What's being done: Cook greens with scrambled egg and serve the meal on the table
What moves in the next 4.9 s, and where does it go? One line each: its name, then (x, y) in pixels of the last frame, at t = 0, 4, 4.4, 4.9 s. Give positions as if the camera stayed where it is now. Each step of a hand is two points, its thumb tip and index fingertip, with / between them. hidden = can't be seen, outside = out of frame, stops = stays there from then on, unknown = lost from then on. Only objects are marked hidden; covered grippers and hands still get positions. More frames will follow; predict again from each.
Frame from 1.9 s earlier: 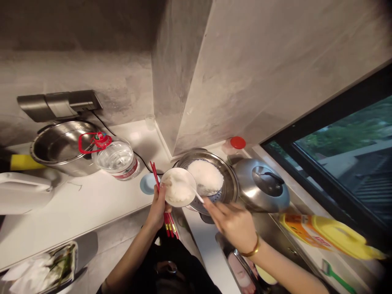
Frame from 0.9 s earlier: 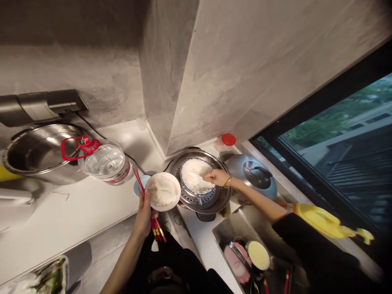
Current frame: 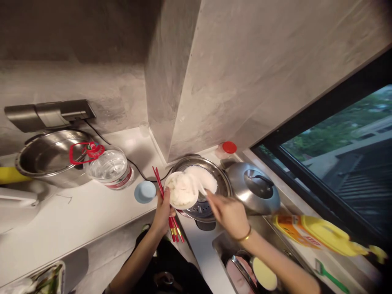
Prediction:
white bowl: (181, 190) (115, 208) stops
light blue bowl: (145, 191) hidden (142, 179) (199, 180)
red chopsticks: (167, 204) hidden (131, 197) (187, 171)
white rice paddle: (197, 185) (211, 182) (213, 182) (213, 178)
right hand: (209, 198)/(203, 194) (220, 184)/(221, 192) (223, 186)/(223, 192) (225, 183)/(223, 186)

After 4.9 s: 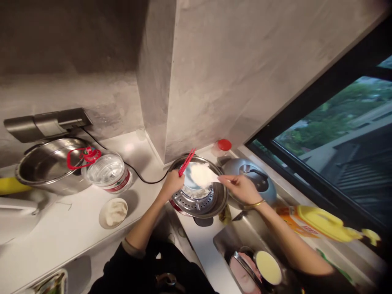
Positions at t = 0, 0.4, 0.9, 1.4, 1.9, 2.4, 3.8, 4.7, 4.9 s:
light blue bowl: (192, 176) (193, 177) (186, 182) (170, 185) (154, 188) (155, 188) (161, 184) (163, 187) (171, 183)
red chopsticks: (183, 170) (178, 178) (171, 181) (155, 188) (138, 195) (139, 195) (145, 189) (148, 192) (158, 186)
white rice paddle: (207, 175) (207, 172) (198, 179) (201, 172) (195, 183) (198, 187) (192, 188) (193, 187) (199, 178)
left hand: (181, 176)/(184, 179) (180, 181)/(184, 182) (173, 185)/(177, 186) (159, 190)/(161, 193) (143, 195)/(144, 203) (144, 194)/(144, 201) (149, 190)/(151, 195) (151, 193)/(155, 194) (160, 189)/(164, 190)
right hand: (218, 178)/(218, 182) (220, 185)/(216, 180) (204, 189)/(203, 185) (209, 185)/(210, 183) (204, 189)/(204, 190) (209, 195)/(206, 194) (197, 189)/(200, 193) (198, 184)/(201, 191) (207, 181)/(206, 187)

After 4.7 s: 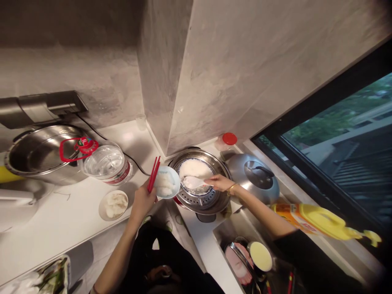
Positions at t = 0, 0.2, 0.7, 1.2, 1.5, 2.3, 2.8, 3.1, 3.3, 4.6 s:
light blue bowl: (166, 182) (174, 178) (184, 179) (156, 182) (157, 184) (158, 185) (151, 186) (144, 188) (147, 187) (156, 186)
red chopsticks: (150, 187) (160, 181) (165, 183) (138, 192) (138, 194) (140, 196) (132, 199) (125, 200) (127, 198) (137, 195)
white rice paddle: (196, 182) (205, 174) (207, 178) (199, 181) (239, 169) (284, 153) (221, 155) (207, 160) (206, 160) (208, 173)
steel pot lid with black handle: (254, 178) (254, 178) (254, 178) (254, 178) (254, 178) (276, 170) (214, 175) (202, 180) (200, 180) (198, 179)
left hand: (153, 188)/(157, 190) (162, 184)/(166, 185) (169, 184)/(172, 189) (147, 188)/(146, 199) (148, 189)/(146, 199) (150, 191)/(148, 203) (141, 193)/(140, 205) (134, 195)/(134, 207) (136, 194)/(136, 205) (146, 191)/(144, 202)
right hand: (203, 180)/(204, 186) (214, 178)/(211, 183) (220, 193)/(213, 184) (210, 186)/(209, 189) (241, 177)/(235, 178) (292, 164)/(296, 167) (231, 162)/(231, 168) (212, 166)/(214, 172) (209, 166)/(212, 171) (211, 186)/(212, 178)

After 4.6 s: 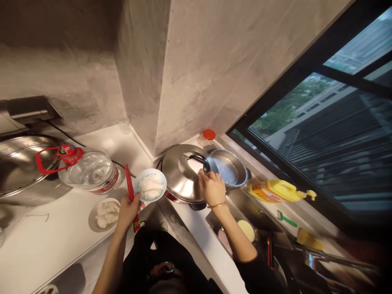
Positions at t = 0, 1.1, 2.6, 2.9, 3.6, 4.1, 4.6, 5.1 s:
light blue bowl: (150, 185) (66, 261) hidden hidden hidden hidden hidden hidden
red chopsticks: (132, 198) outside hidden hidden hidden hidden hidden hidden
left hand: (141, 192)/(140, 203) (56, 282)/(61, 282) unknown
right hand: (200, 177)/(200, 170) (117, 206)/(116, 201) unknown

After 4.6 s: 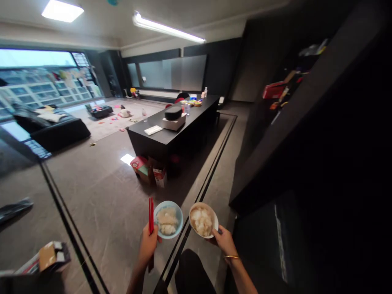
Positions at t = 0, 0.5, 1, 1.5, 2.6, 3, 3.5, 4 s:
white bowl: (203, 220) (225, 143) (227, 113) (231, 100) (195, 92) (188, 95) (191, 98) (192, 92)
light blue bowl: (168, 220) (199, 141) (213, 114) (220, 100) (190, 97) (184, 102) (185, 104) (188, 96)
red chopsticks: (151, 231) (190, 145) (206, 118) (215, 104) (190, 100) (184, 104) (185, 106) (190, 96)
left hand: (158, 226)/(158, 233) (194, 144)/(193, 147) (209, 117)/(209, 119) (217, 103)/(217, 105) (190, 98)/(188, 100) (184, 103)/(183, 105) (185, 105)/(184, 106) (189, 95)/(189, 96)
right hand: (210, 229)/(210, 227) (230, 152)/(230, 155) (229, 119)/(229, 122) (233, 103)/(232, 105) (196, 95)/(194, 95) (189, 98)/(188, 98) (192, 101)/(191, 101) (192, 95)/(190, 98)

